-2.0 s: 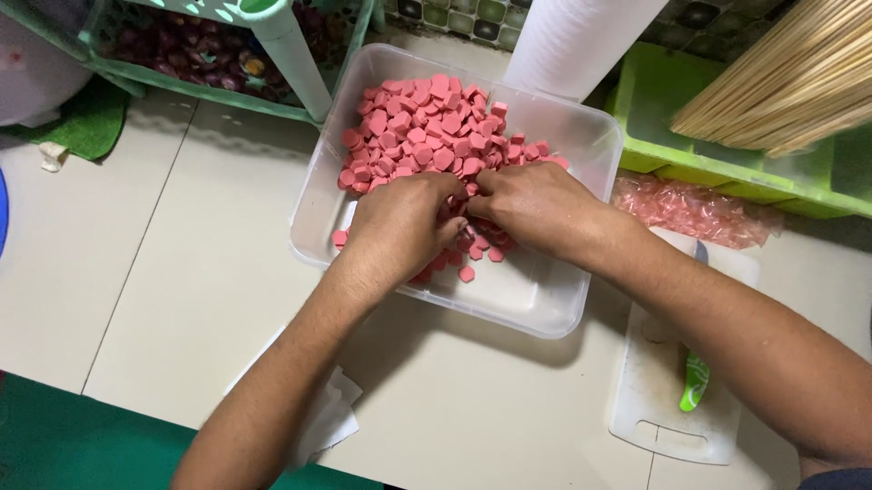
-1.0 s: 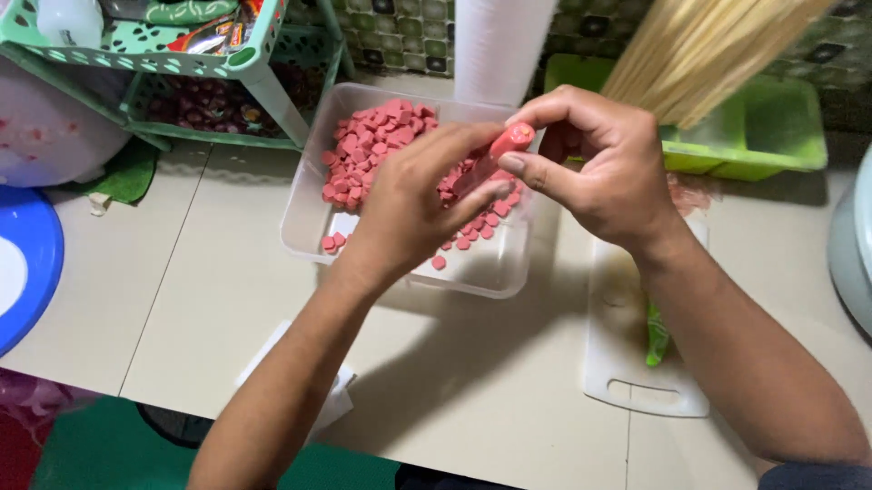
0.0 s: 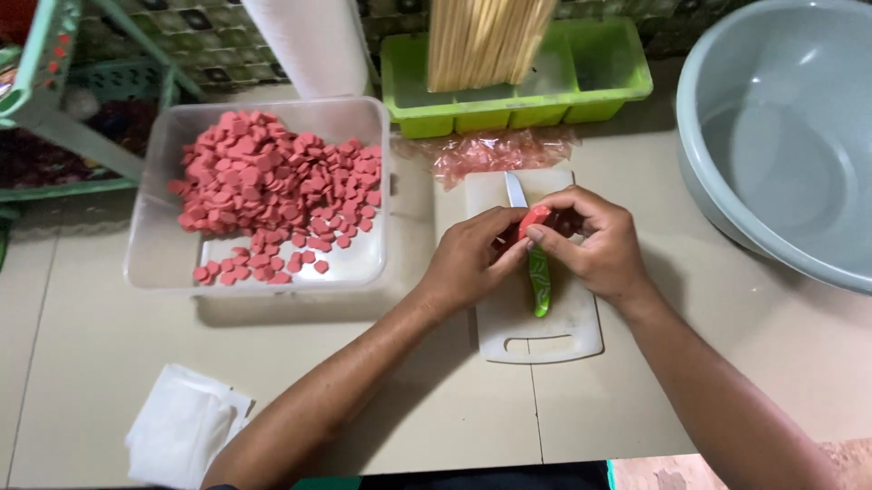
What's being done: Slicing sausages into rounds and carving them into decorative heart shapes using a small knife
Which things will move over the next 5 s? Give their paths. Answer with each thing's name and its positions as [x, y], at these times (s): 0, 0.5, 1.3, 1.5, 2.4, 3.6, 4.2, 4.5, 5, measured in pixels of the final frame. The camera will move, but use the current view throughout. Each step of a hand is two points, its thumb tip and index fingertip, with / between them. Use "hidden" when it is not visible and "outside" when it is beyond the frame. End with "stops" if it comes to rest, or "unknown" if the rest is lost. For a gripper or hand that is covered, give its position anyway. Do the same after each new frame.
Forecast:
pink sausage in plastic casing: [527, 226] [516, 223] [515, 222] [517, 220] [506, 217] [509, 227] stops
small knife with green handle: [534, 252] [534, 252] [561, 220] [563, 212] [558, 232] [567, 259] [599, 254] [570, 261] [570, 260]
left hand: [532, 242]/[535, 213] [527, 233]/[532, 206] [521, 229]/[537, 208] [524, 229]/[538, 206] [514, 225]/[526, 199] [523, 233]/[526, 212] [519, 226]/[524, 213] [523, 227]/[526, 209] [525, 231]/[525, 213]
right hand: [527, 229]/[533, 208] [529, 218]/[532, 202] [570, 238]/[551, 206] [567, 219]/[550, 197] [561, 248]/[553, 211] [557, 263]/[537, 225] [588, 266]/[567, 222] [559, 272]/[540, 224] [559, 266]/[539, 224]

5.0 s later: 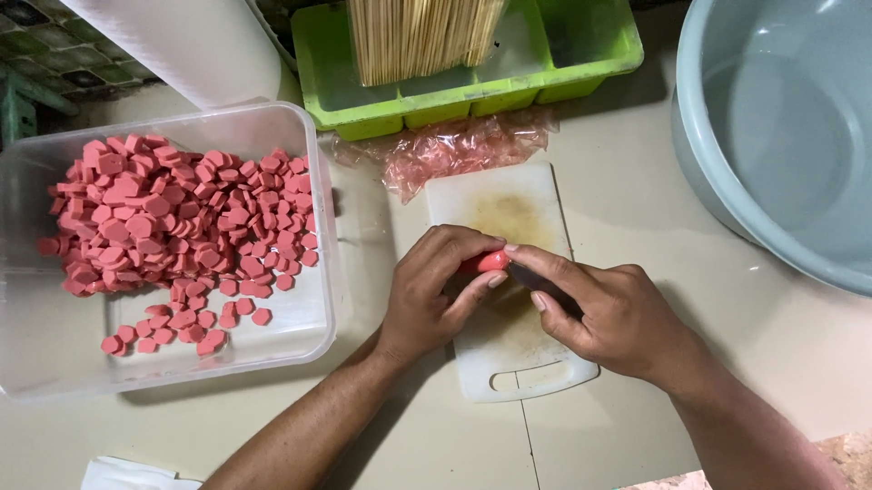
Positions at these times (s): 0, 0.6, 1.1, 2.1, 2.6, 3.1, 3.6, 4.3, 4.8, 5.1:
left hand: [501, 272]/[499, 247] [497, 266]/[498, 242] [496, 265]/[489, 239] [490, 273]/[506, 250] [487, 268]/[493, 252] [486, 277]/[497, 252] [492, 278]/[497, 261] [496, 280]/[506, 264] stops

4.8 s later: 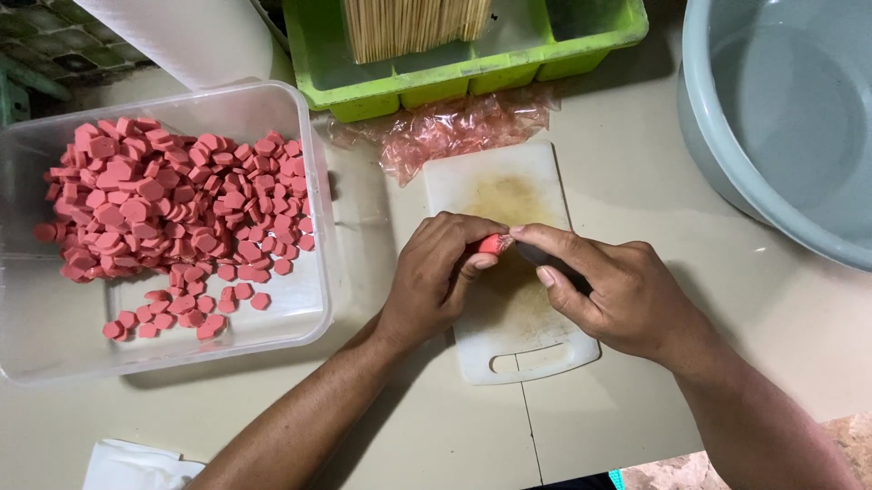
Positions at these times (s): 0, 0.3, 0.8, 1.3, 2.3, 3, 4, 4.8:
left hand: [488, 257]/[502, 237] [484, 255]/[503, 239] [513, 269]/[507, 231] [470, 256]/[496, 233] [483, 243]/[500, 226] [495, 243]/[506, 225] [495, 252]/[510, 230] [495, 255]/[498, 229]

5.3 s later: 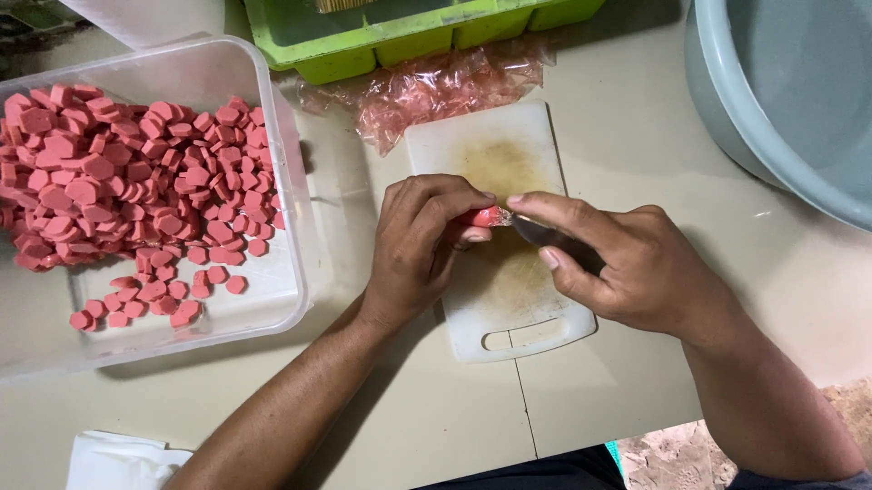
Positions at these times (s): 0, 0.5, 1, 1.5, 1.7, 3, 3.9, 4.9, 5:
left hand: [486, 225]/[487, 201] [485, 229]/[492, 199] [473, 212]/[490, 198] [477, 217]/[492, 198] [479, 219]/[493, 198] [487, 226]/[500, 202] [487, 239]/[492, 186] [473, 212]/[492, 204] [471, 211]/[492, 205]

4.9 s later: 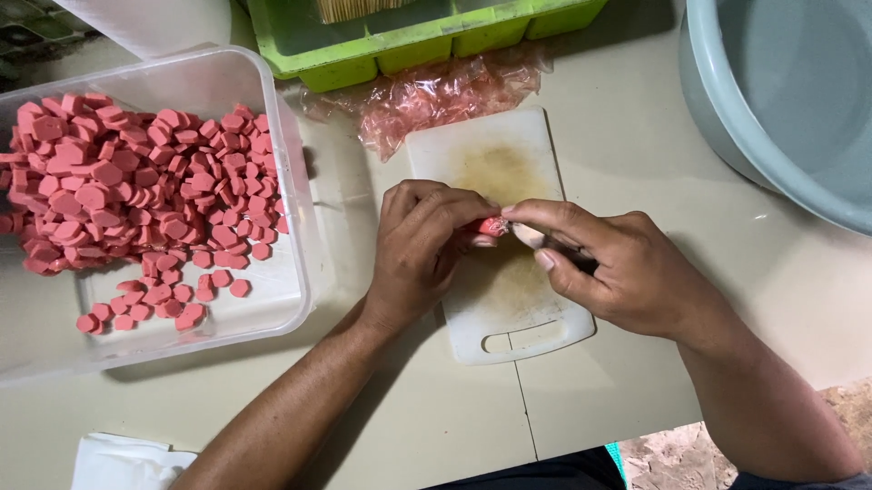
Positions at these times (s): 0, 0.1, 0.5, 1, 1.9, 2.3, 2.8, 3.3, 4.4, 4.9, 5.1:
small knife with green handle: [564, 249] [563, 256] [564, 250] [559, 248] [561, 266] [558, 269] [553, 270] [557, 259] stops
left hand: [473, 217]/[491, 208] [470, 216]/[491, 209] [477, 218]/[494, 209] [490, 248]/[496, 204] [482, 235]/[495, 209] [484, 239]/[486, 216] [477, 248]/[491, 213] [499, 255]/[498, 208] [490, 233]/[495, 214] stops
right hand: [549, 262]/[510, 214] [547, 267]/[508, 214] [546, 258]/[511, 213] [543, 257]/[508, 216] [542, 274]/[512, 223] [542, 279]/[511, 228] [538, 282]/[506, 227] [540, 266]/[509, 229] [540, 262]/[507, 220] stops

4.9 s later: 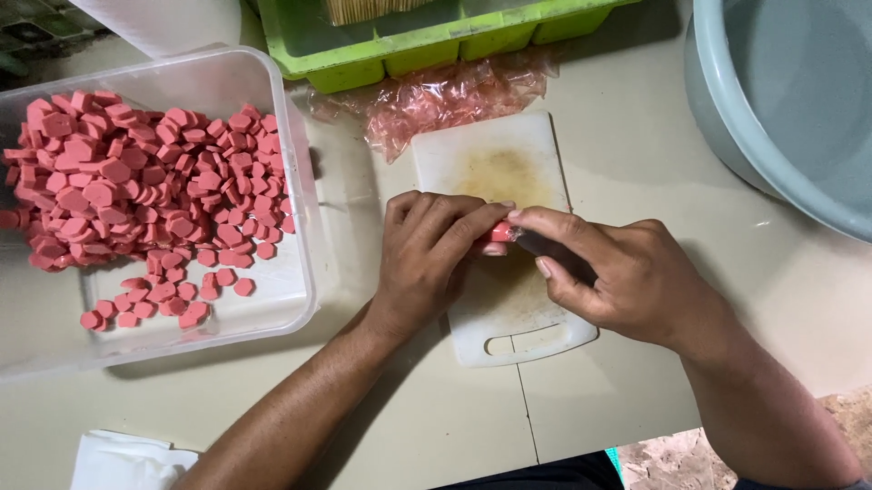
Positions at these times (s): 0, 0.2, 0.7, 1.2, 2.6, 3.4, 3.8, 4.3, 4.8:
pink sausage in plastic casing: [493, 234] [492, 236] [495, 237] [495, 236] [490, 237] [487, 228] [468, 237] [481, 222] [482, 223]
small knife with green handle: [565, 259] [564, 260] [564, 261] [561, 261] [554, 260] [572, 238] [551, 269] [559, 261] [549, 264]
left hand: [496, 229]/[503, 207] [497, 236]/[500, 215] [505, 239]/[500, 216] [495, 226]/[498, 213] [502, 226]/[493, 220] [487, 230]/[487, 212] [476, 214]/[490, 203] [490, 221]/[490, 175] [491, 220]/[493, 182]
right hand: [552, 259]/[521, 217] [551, 263]/[521, 222] [551, 259]/[520, 224] [548, 253]/[516, 224] [542, 246]/[509, 209] [554, 241]/[548, 181] [534, 277]/[505, 216] [544, 269]/[520, 210] [536, 274]/[509, 212]

